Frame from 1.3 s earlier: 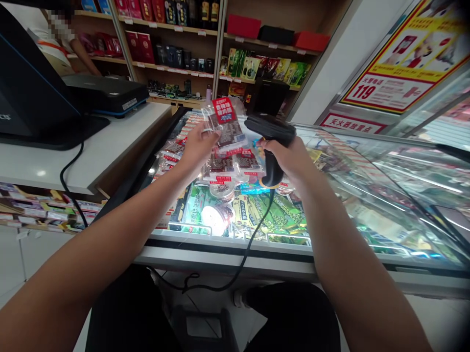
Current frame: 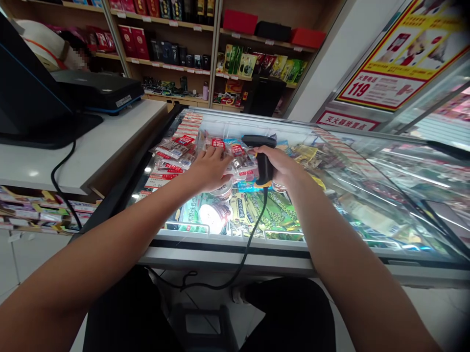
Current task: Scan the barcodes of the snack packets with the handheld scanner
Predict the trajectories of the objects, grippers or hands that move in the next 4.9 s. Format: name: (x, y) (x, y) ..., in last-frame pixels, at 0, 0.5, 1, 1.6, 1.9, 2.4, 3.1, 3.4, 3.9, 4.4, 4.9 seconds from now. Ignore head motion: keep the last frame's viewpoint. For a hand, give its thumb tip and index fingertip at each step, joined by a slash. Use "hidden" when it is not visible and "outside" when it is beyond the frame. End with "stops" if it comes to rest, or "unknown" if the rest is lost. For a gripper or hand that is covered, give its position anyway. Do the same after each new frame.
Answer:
black and yellow handheld barcode scanner: (262, 157) (285, 141) (263, 147) (253, 161) (264, 153) (275, 148) (294, 141) (275, 146) (261, 160) (262, 154) (250, 159)
clear snack packet with red label: (242, 157) (254, 142) (217, 125) (204, 114) (204, 118) (197, 144) (187, 147) stops
clear snack packet with red label: hidden hidden hidden hidden hidden hidden (263, 148) (233, 130) (213, 119) (210, 139) (206, 147)
left hand: (232, 174)/(233, 157) (238, 168)/(233, 152) (218, 136)/(219, 125) (206, 127)/(206, 115) (200, 122)/(197, 113) (197, 147)/(195, 135) (243, 151)/(240, 155) (222, 139)/(219, 131) (205, 127)/(202, 120) (199, 133)/(195, 112) (202, 149)/(198, 141)
right hand: (252, 151)/(252, 152) (277, 132)/(269, 133) (251, 144)/(248, 140) (239, 157)/(244, 162) (252, 149)/(255, 150) unknown

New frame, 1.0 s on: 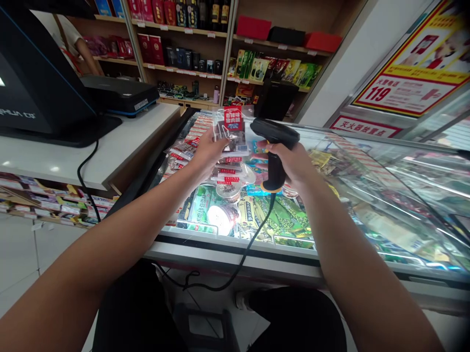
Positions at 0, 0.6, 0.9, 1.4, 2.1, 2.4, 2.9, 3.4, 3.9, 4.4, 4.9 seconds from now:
black and yellow handheld barcode scanner: (275, 152) (265, 165) (276, 157) (288, 153) (308, 146) (288, 150) (274, 164) (274, 158) (261, 163) (264, 168) (264, 168)
clear snack packet with red label: (231, 129) (219, 119) (219, 122) (209, 146) (202, 149) stops
clear snack packet with red label: hidden hidden hidden hidden (275, 152) (247, 134) (228, 123) (223, 142) (219, 150) (231, 153) (231, 153)
left hand: (230, 139)/(231, 129) (219, 131)/(219, 119) (213, 125)/(210, 116) (209, 150)/(207, 137) (254, 155)/(251, 158) (233, 142)/(231, 134) (217, 130)/(214, 123) (211, 136)/(208, 116) (214, 152)/(210, 143) unknown
right hand: (263, 148)/(260, 144) (251, 160)/(255, 165) (264, 153)/(266, 154) unknown

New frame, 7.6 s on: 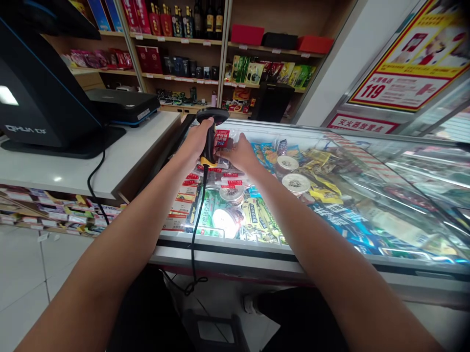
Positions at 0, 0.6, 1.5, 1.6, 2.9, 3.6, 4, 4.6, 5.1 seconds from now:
black and yellow handheld barcode scanner: (209, 135) (243, 160) (226, 146) (221, 143) (227, 147) (231, 148) (242, 158) (241, 156) (236, 152)
clear snack packet with red label: hidden hidden hidden hidden (237, 163) (246, 150) (263, 140) (276, 137) (282, 156)
clear snack packet with red label: (222, 143) (273, 141) (282, 156) (283, 158) (289, 163) (289, 163) hidden hidden hidden
left hand: (214, 117)/(215, 132) (255, 150)/(246, 165) (234, 134)/(230, 146) (230, 130)/(226, 143) (233, 136)/(229, 149) (238, 137)/(235, 152) (253, 147)/(244, 165) (251, 145)/(243, 162) (246, 140)/(239, 157)
right hand: (217, 153)/(229, 139) (276, 130)/(272, 139) unknown

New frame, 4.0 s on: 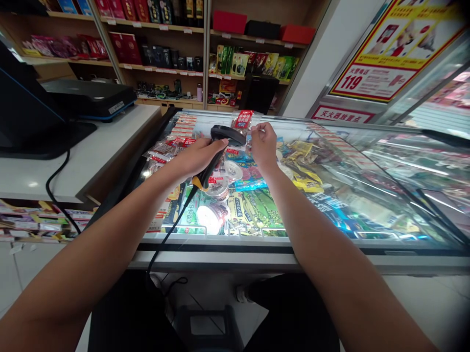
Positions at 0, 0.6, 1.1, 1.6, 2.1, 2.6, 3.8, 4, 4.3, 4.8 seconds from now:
black and yellow handheld barcode scanner: (219, 151) (217, 148) (212, 145) (210, 145) (209, 145) (222, 157) (213, 146) (213, 147) (213, 147) (217, 150)
clear snack packet with red label: hidden hidden hidden hidden hidden hidden (223, 155) (224, 156) (223, 155) (234, 137)
clear snack packet with red label: hidden hidden hidden (219, 156) (230, 143) (236, 134) (261, 151) (261, 151) (261, 151) hidden
clear snack packet with red label: (242, 131) (255, 128) (262, 147) (262, 153) hidden hidden hidden hidden hidden hidden
left hand: (228, 139)/(221, 158) (226, 136)/(220, 155) (221, 131)/(216, 149) (218, 132)/(214, 151) (217, 130)/(214, 147) (228, 144)/(226, 160) (221, 130)/(217, 149) (220, 131)/(217, 152) (220, 133)/(217, 152) (224, 136)/(223, 152)
right hand: (253, 125)/(251, 128) (270, 125)/(267, 127) (255, 140)/(260, 139) (213, 162)/(222, 165) (238, 135)/(243, 139) (248, 133)/(252, 133) (217, 151)/(229, 160) (214, 163)/(224, 158) (217, 156)/(225, 153) (243, 130)/(246, 136)

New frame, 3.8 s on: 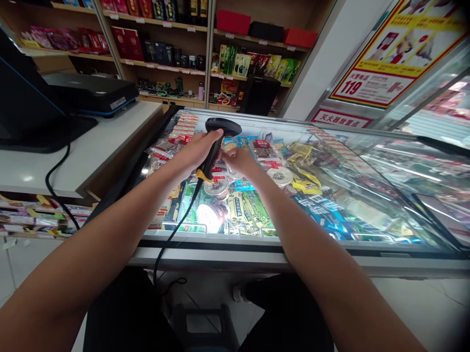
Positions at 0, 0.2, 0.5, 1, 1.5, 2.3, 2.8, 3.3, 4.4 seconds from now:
black and yellow handheld barcode scanner: (216, 145) (216, 146) (216, 146) (220, 149) (224, 154) (223, 155) (229, 161) (216, 144) (215, 145)
clear snack packet with red label: (225, 154) (225, 156) (225, 155) (237, 137) (237, 136) (236, 136) (240, 133) (268, 149) (274, 149)
left hand: (225, 129)/(220, 148) (224, 130)/(220, 151) (224, 132)/(220, 151) (227, 135)/(226, 151) (232, 139)/(228, 155) (230, 139)/(228, 154) (235, 147)/(232, 163) (223, 130)/(220, 148) (222, 129)/(220, 148)
right hand: (219, 150)/(230, 160) (215, 162)/(226, 158) (219, 155)/(227, 152) (246, 131)/(248, 136) (244, 133)/(249, 135) (244, 133)/(249, 135) (248, 127)/(253, 133) (281, 142)/(280, 141) (241, 139)/(243, 142)

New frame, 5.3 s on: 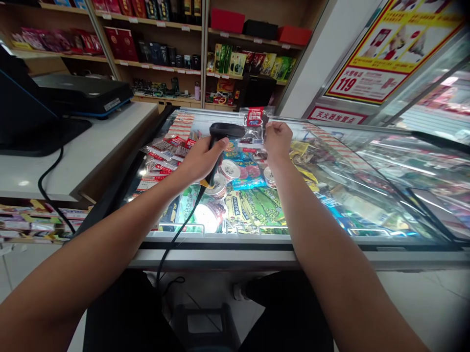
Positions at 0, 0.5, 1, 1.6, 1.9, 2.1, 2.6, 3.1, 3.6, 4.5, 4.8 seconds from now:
black and yellow handheld barcode scanner: (220, 148) (207, 140) (208, 143) (196, 131) (187, 123) (186, 125) (188, 130) (216, 148) (218, 149) (207, 139) (202, 135)
clear snack packet with red label: (254, 126) (263, 145) (263, 145) (263, 145) (263, 145) (263, 145) (263, 145) (263, 145) (263, 145) hidden hidden
clear snack packet with red label: hidden hidden (215, 154) (206, 151) (203, 148) (202, 149) (203, 142) (231, 123) (233, 125) (252, 137) (261, 142)
clear snack packet with red label: hidden hidden hidden hidden hidden hidden (207, 164) (207, 164) (207, 164) (207, 164) (208, 154)
left hand: (227, 137)/(222, 154) (214, 127)/(210, 146) (215, 130)/(211, 148) (201, 116)/(201, 135) (189, 106)/(193, 123) (187, 108)/(191, 124) (192, 112)/(191, 128) (222, 134)/(220, 151) (223, 134)/(222, 153) (213, 123)/(211, 142) (207, 117)/(209, 138)
right hand: (268, 123)/(267, 127) (226, 144)/(229, 140) (207, 166)/(220, 143) (198, 167)/(211, 159) (195, 154)/(210, 152) (193, 157)/(210, 150) (216, 146)/(216, 146) (241, 128)/(244, 135) (244, 133)/(246, 134) (253, 129)/(250, 125) (204, 168)/(218, 149)

